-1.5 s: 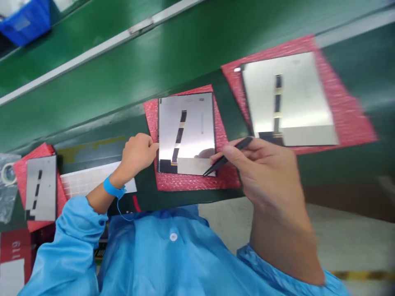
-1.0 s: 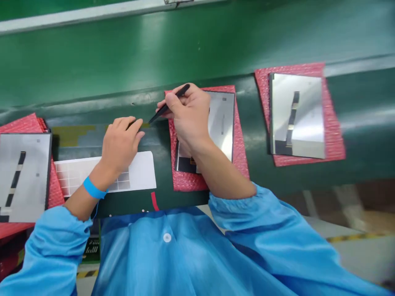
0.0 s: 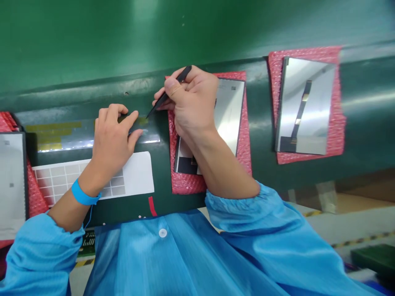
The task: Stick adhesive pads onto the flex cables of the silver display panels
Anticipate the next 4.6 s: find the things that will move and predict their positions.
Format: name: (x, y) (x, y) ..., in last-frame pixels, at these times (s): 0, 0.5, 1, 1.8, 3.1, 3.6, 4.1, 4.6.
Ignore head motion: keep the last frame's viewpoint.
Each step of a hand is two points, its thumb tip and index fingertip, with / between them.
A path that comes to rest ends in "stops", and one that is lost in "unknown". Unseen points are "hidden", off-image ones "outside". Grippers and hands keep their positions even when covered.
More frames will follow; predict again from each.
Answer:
black tweezers: (169, 91) (253, 140) (256, 138) (260, 138) hidden (139, 159) (134, 159) (242, 140)
small yellow tape piece: (143, 121) (206, 160) (206, 157) (205, 156) (199, 165) stops
gray adhesive pad: hidden hidden hidden hidden (119, 176) (119, 176) (119, 177) (200, 157)
left hand: (138, 131)/(138, 115) (182, 166)/(193, 153) (190, 169)/(198, 155) (190, 171)/(204, 157) (125, 186)/(118, 164) (125, 188)/(112, 164) (125, 189)/(115, 163) (129, 183)/(127, 160)
right hand: (161, 70)/(169, 83) (255, 125)/(256, 136) (253, 127)/(256, 138) (251, 128)/(258, 138) unknown

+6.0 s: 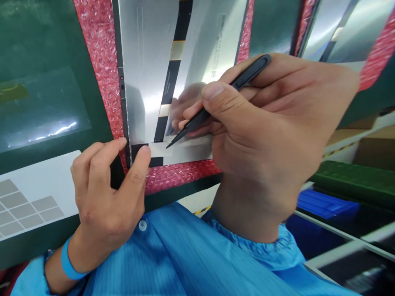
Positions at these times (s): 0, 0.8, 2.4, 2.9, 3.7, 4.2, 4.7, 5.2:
black tweezers: (218, 101) (221, 100) hidden hidden (283, 120) outside (254, 103) hidden
silver display panel on red bubble wrap: (179, 62) (179, 62) hidden outside hidden hidden hidden hidden
silver display panel on red bubble wrap: hidden hidden hidden (322, 3) outside outside (171, 110) (166, 81)
gray adhesive pad: (160, 150) (161, 149) (173, 190) outside hidden hidden hidden hidden

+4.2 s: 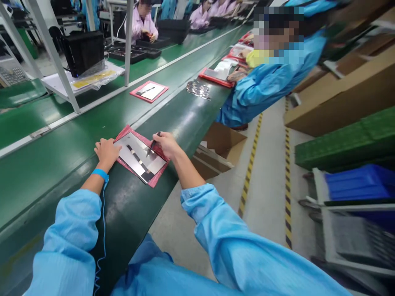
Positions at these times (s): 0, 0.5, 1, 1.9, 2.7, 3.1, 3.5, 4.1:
black tweezers: (154, 145) (135, 197) (59, 219) (58, 220) (123, 217) (125, 215) (127, 214) (134, 209)
silver display panel on red bubble wrap: (139, 157) (120, 208) (114, 202) stops
small yellow tape piece: hidden hidden hidden (53, 244) (115, 240) (118, 238) (120, 237) (127, 236)
left hand: (119, 146)/(112, 141) (96, 191)/(91, 183) (67, 247)/(59, 234) (73, 245)/(60, 235) (120, 258)/(115, 241) (123, 255)/(118, 239) (124, 256)/(120, 239) (127, 251)/(128, 238)
right hand: (151, 129)/(151, 131) (129, 187)/(136, 190) (45, 220)/(62, 212) (44, 220)/(59, 215) (116, 212)/(124, 215) (118, 213)/(126, 216) (121, 212)/(128, 215) (128, 204)/(133, 209)

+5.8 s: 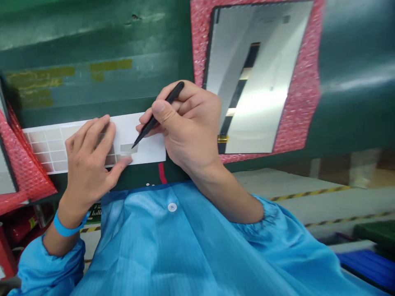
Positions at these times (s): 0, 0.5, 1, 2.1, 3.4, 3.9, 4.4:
black tweezers: (158, 114) (293, 89) (299, 79) (315, 77) hidden (226, 100) (35, 131)
silver display panel on red bubble wrap: (256, 78) (256, 78) (256, 78) (256, 78) (238, 99) outside outside
stack of panels in red bubble wrap: (19, 169) (19, 169) (19, 169) (19, 169) (19, 169) (19, 169) (37, 170)
gray adhesive pad: (128, 148) (230, 135) (231, 131) (222, 136) (202, 142) outside (8, 194)
left hand: (127, 159)/(119, 125) (207, 146)/(218, 129) (207, 145)/(221, 131) (206, 146)/(223, 130) (225, 108)/(222, 109) outside outside
right hand: (150, 95)/(160, 109) (286, 65)/(279, 87) (275, 67)/(281, 81) (283, 70)/(297, 82) unknown

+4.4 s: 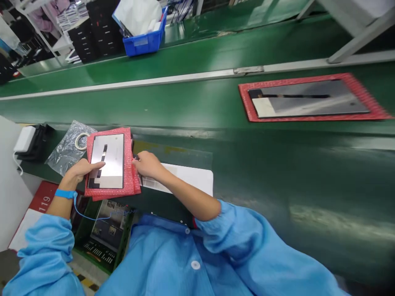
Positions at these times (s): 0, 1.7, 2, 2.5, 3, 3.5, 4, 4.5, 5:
black tweezers: (136, 157) (263, 128) (316, 159) (281, 125) (376, 154) outside (305, 166) (221, 134) (211, 132)
silver display panel on red bubble wrap: (107, 161) (98, 88) (98, 88) (98, 88) (98, 88) (98, 88) (98, 88) hidden hidden
silver display panel on red bubble wrap: (307, 99) (307, 99) (259, 81) (257, 79) (375, 15) (317, 177) (310, 173) stops
stack of panels in red bubble wrap: (114, 177) (148, 65) (148, 65) (148, 65) (148, 65) (148, 65) (148, 65) hidden hidden
left hand: (98, 157)/(99, 159) (206, 59)/(198, 56) (236, 79)/(228, 74) (235, 79)/(224, 80) (347, 7)/(319, 24) (291, 177)/(275, 177) (203, 190)/(201, 176) (187, 155)/(187, 147) (183, 154)/(184, 146)
right hand: (129, 161)/(133, 160) (252, 127)/(244, 134) (307, 148)/(293, 150) (270, 117)/(261, 126) (384, 127)/(351, 140) outside (293, 156)/(294, 159) (213, 129)/(216, 135) (201, 127)/(207, 133)

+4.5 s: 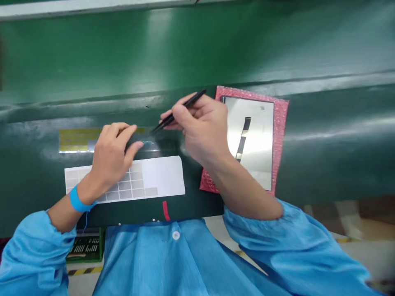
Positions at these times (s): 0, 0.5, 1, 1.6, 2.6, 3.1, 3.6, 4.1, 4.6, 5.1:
black tweezers: (179, 111) (164, 107) (161, 106) (291, 139) (305, 145) (315, 145) (301, 149) (285, 150) (171, 172) (168, 175)
small yellow tape piece: (142, 130) (142, 130) (140, 131) (247, 161) (263, 163) (239, 166) (231, 165) (230, 173) stops
left hand: (141, 145)/(138, 132) (136, 142)/(135, 130) (137, 141)/(135, 129) (187, 169)/(198, 156) (220, 175)/(232, 161) (219, 176)/(237, 165) (222, 185)/(241, 166) (177, 185)/(178, 167) (151, 199)/(146, 168) (149, 198)/(146, 168)
right hand: (170, 105)/(172, 112) (151, 102)/(159, 108) (148, 97)/(155, 107) (287, 131)/(276, 137) (289, 135)/(283, 143) (292, 135)/(294, 147) (288, 138)/(291, 149) (269, 140)/(277, 149) (158, 173)/(165, 174) (154, 176)/(163, 176)

